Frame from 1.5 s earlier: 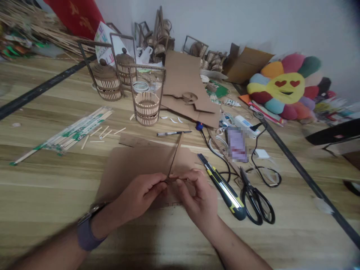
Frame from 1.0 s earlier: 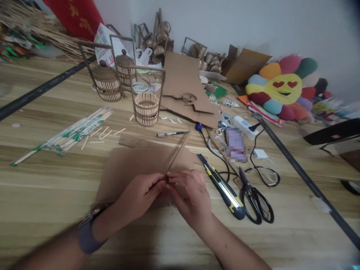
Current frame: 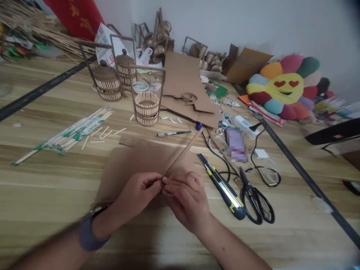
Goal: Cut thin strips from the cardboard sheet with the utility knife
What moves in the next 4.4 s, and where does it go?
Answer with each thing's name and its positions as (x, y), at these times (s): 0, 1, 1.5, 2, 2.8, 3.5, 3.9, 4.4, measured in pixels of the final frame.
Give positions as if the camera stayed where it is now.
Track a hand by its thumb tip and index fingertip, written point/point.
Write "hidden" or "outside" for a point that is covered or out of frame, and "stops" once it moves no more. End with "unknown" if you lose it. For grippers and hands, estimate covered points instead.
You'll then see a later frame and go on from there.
left hand: (163, 181)/(163, 192) (169, 181)/(166, 194) (167, 185)/(162, 197) (166, 185)/(163, 196) (167, 184)/(170, 191) (167, 183)/(169, 193) (165, 185)/(162, 197) (168, 186)/(165, 195)
right hand: (168, 190)/(164, 191) (176, 183)/(172, 183) (176, 182)/(171, 183) (179, 179)/(175, 183) (175, 187)/(169, 189) (171, 190)/(167, 193) (175, 186)/(169, 187) (177, 184)/(173, 185)

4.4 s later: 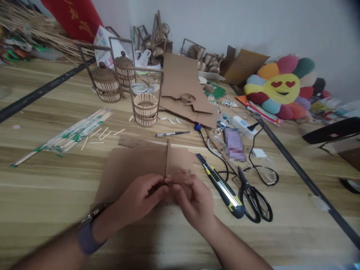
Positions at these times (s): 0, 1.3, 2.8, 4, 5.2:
right hand: (175, 184)/(172, 185) (170, 187)/(167, 187) (169, 188)/(165, 190) (171, 182)/(166, 184) (168, 187)/(163, 190)

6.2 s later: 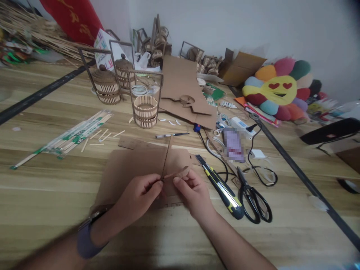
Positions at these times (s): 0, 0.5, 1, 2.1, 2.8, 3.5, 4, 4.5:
thin brown cardboard strip: (163, 176) (162, 174) (159, 177) (165, 182) (161, 175) (154, 182) (132, 208) (144, 201)
left hand: (162, 182)/(161, 197) (164, 181)/(165, 187) (161, 186)/(162, 191) (166, 177)/(164, 182) (166, 178)/(162, 176) (169, 187)/(168, 188) (166, 208)/(175, 203) (170, 205)/(176, 198)
right hand: (174, 177)/(172, 182) (173, 185)/(171, 187) (170, 188)/(168, 192) (174, 175)/(175, 181) (165, 183)/(169, 183) (168, 189)/(173, 192) (179, 203)/(180, 207) (182, 195)/(180, 203)

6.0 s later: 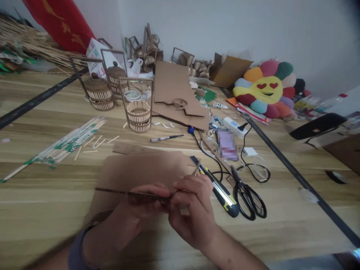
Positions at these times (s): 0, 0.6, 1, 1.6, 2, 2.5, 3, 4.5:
thin brown cardboard strip: (149, 197) (151, 185) (145, 187) (146, 179) (158, 181) (161, 181) (162, 180) (160, 176)
left hand: (165, 205)/(166, 198) (158, 192)/(161, 184) (164, 194)/(167, 191) (160, 188)/(160, 182) (163, 199)/(162, 189) (158, 198)/(165, 197) (151, 189)/(153, 194) (160, 197)/(169, 175)
right hand: (177, 195)/(172, 204) (174, 189)/(169, 184) (171, 189)/(167, 194) (167, 190)/(158, 190) (168, 188)/(165, 194) (169, 191)/(171, 200) (167, 191)/(166, 195) (163, 191)/(166, 209)

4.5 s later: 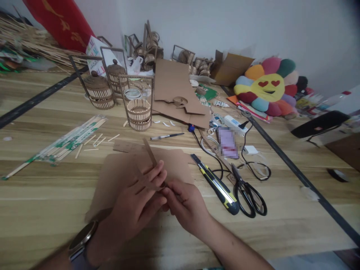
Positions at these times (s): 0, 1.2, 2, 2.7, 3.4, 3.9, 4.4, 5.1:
thin brown cardboard strip: (160, 174) (156, 179) (159, 186) (161, 195) (157, 188) (158, 191) (163, 180) (159, 183)
left hand: (161, 195)/(170, 173) (150, 186)/(157, 188) (150, 183)/(166, 167) (159, 202)/(172, 179) (158, 198)/(169, 182) (158, 202)/(170, 190) (142, 181)/(152, 176) (148, 187)/(153, 191)
right hand: (164, 188)/(167, 206) (161, 194)/(159, 206) (163, 192)/(168, 208) (165, 202)/(156, 210) (160, 198)/(159, 209) (159, 201)/(154, 209) (164, 196)/(161, 205) (166, 198)/(160, 204)

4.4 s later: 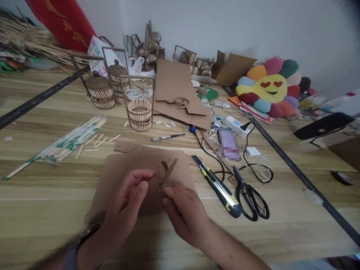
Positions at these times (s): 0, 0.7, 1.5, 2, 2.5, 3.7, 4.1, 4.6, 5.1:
thin brown cardboard strip: (164, 182) (160, 185) (159, 185) (161, 183) (159, 182) (160, 187) (161, 191) (158, 184) (160, 187)
left hand: (143, 183)/(153, 177) (149, 189)/(154, 193) (154, 194)/(158, 197) (159, 191)/(158, 188) (159, 189)/(158, 200) (156, 193)/(160, 201) (155, 193)/(154, 208) (156, 192)/(158, 197) (154, 193)/(154, 204)
right hand: (165, 198)/(162, 208) (167, 201)/(160, 207) (161, 195)/(166, 210) (166, 190)/(164, 199) (163, 189)/(163, 196) (163, 196)/(168, 208) (164, 199)/(171, 216) (163, 197)/(164, 208) (165, 197)/(166, 206)

